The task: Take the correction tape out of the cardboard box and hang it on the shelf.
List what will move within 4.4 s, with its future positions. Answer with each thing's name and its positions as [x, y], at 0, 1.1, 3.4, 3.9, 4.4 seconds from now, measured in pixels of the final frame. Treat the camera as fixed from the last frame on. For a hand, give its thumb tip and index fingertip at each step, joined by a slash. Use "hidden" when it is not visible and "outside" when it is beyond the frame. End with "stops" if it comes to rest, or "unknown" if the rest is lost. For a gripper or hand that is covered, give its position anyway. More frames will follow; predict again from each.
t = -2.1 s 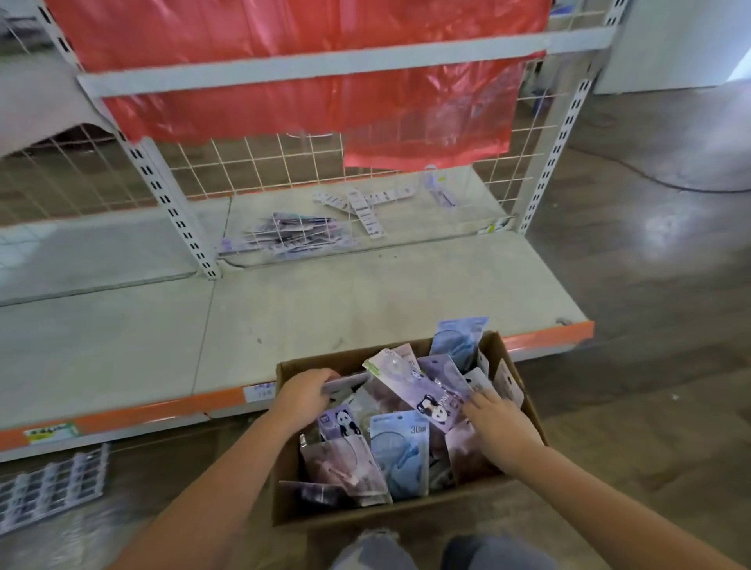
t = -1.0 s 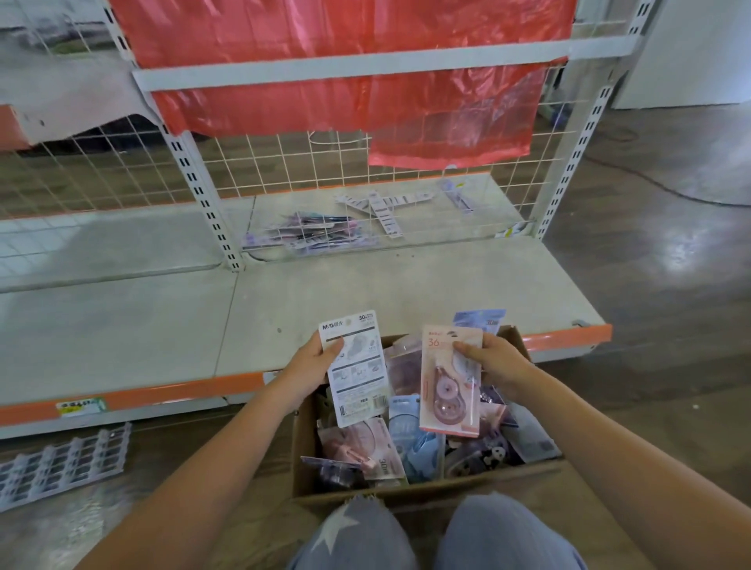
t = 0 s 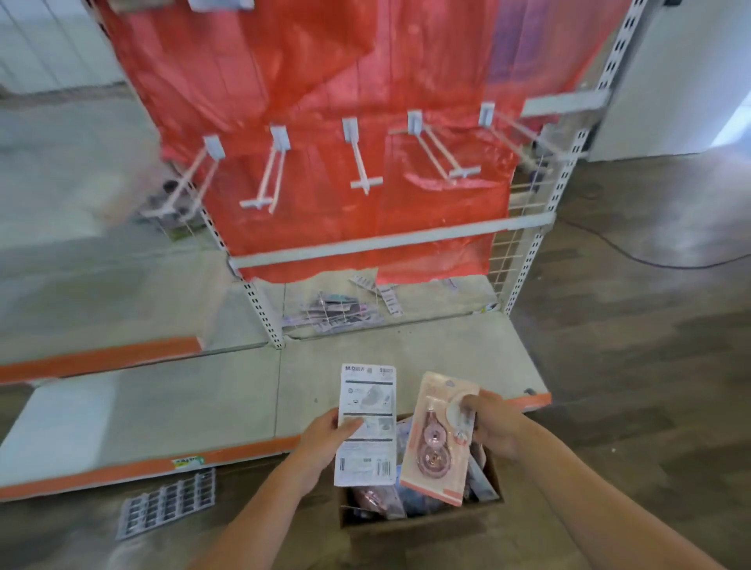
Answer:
pink 30m correction tape pack: [366, 424] hidden outside outside outside
peach 36m correction tape pack: [439, 437] [538, 121] hidden outside outside
left hand: [363, 421]/[364, 413] [282, 184]/[298, 169] [328, 52]/[331, 40] outside/[354, 2] [388, 20]/[379, 4]
right hand: [461, 408]/[446, 401] [583, 22]/[558, 29] unknown

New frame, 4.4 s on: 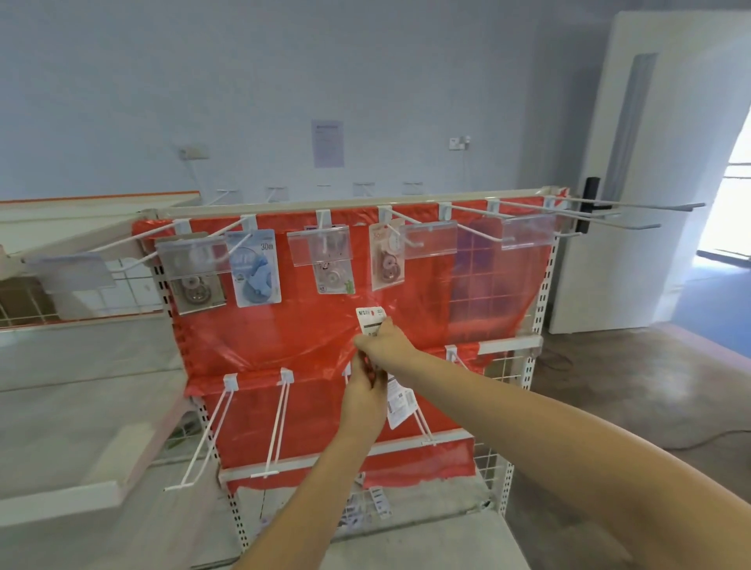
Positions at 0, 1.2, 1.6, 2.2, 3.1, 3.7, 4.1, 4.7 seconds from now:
pink 30m correction tape pack: [388, 374] [447, 327] [485, 282] [473, 297] [422, 262] [435, 254] stops
left hand: [372, 369]/[367, 351] [457, 350]/[456, 339] [523, 304]/[513, 295] [514, 313]/[507, 304] [448, 274]/[435, 277] [405, 337]/[394, 333] [405, 433]/[398, 427] outside
right hand: [346, 338]/[377, 324] [538, 324]/[533, 321] [552, 326]/[542, 329] [519, 330]/[508, 332] [537, 335]/[528, 333] [506, 322]/[497, 322] [496, 420]/[484, 416] outside

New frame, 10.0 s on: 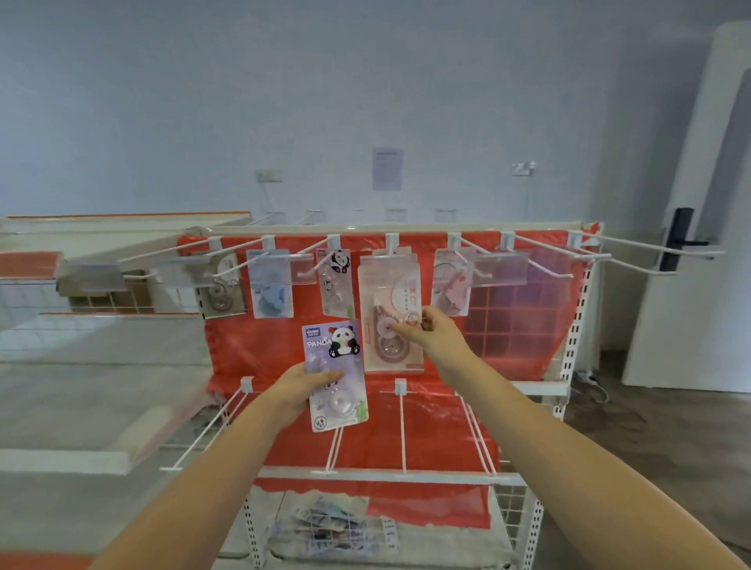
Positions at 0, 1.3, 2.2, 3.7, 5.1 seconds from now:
purple panda correction tape pack: [336, 375] [314, 380] [425, 364] [564, 324] [507, 282]
peach 36m correction tape pack: [391, 313] [400, 288] [390, 284] stops
left hand: [343, 375]/[346, 367] [317, 379]/[323, 369] [428, 366]/[430, 355] [448, 387]/[446, 376] [411, 407]/[410, 401]
right hand: [390, 327]/[397, 315] [405, 312]/[406, 311] [434, 343]/[431, 345] [573, 298]/[571, 307] [516, 277]/[521, 292]

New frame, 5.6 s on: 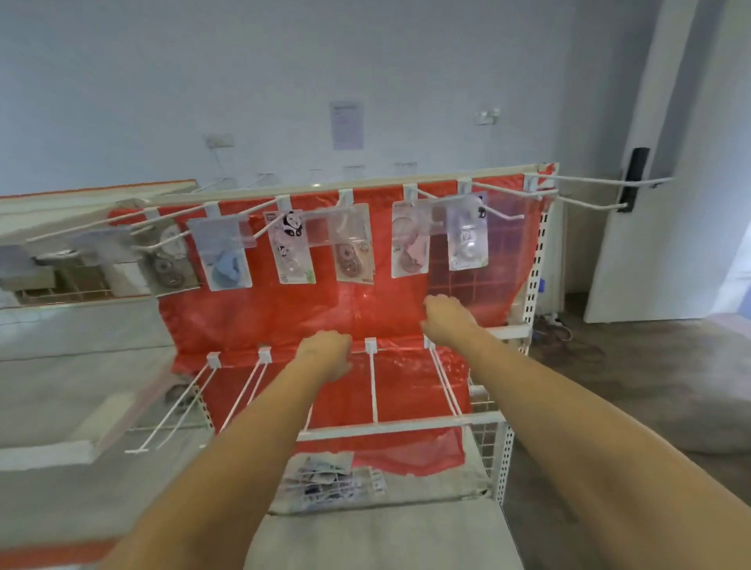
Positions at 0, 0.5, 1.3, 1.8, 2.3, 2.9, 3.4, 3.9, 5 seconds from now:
left hand: [348, 360]/[344, 349] [321, 450]/[323, 430] outside outside outside outside outside outside outside
right hand: [425, 320]/[431, 311] [359, 441]/[365, 414] outside outside outside outside outside outside outside

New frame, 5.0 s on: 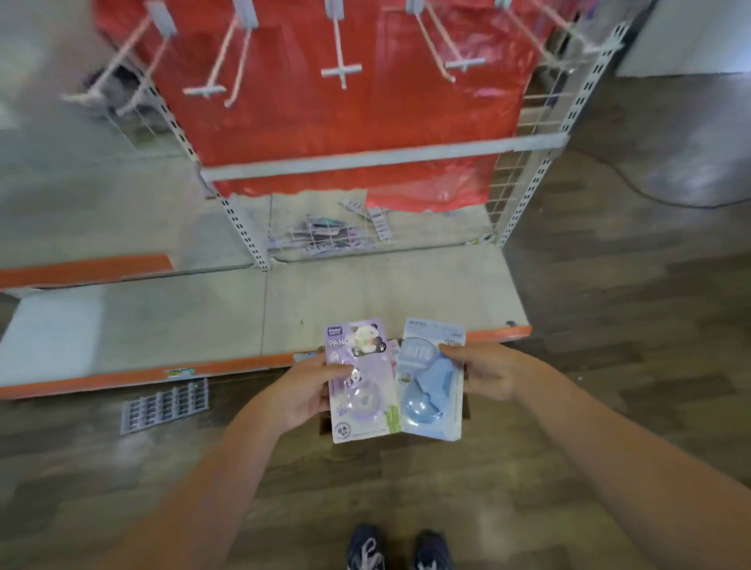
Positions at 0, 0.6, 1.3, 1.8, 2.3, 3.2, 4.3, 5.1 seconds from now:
purple panda correction tape pack: [360, 380] [336, 110] outside outside outside outside outside outside
blue 30m correction tape pack: [431, 380] [566, 95] outside outside outside outside outside outside
left hand: [353, 373]/[362, 362] [320, 48]/[346, 83] unknown
right hand: [435, 345]/[422, 344] [593, 20]/[565, 35] outside outside outside outside outside outside

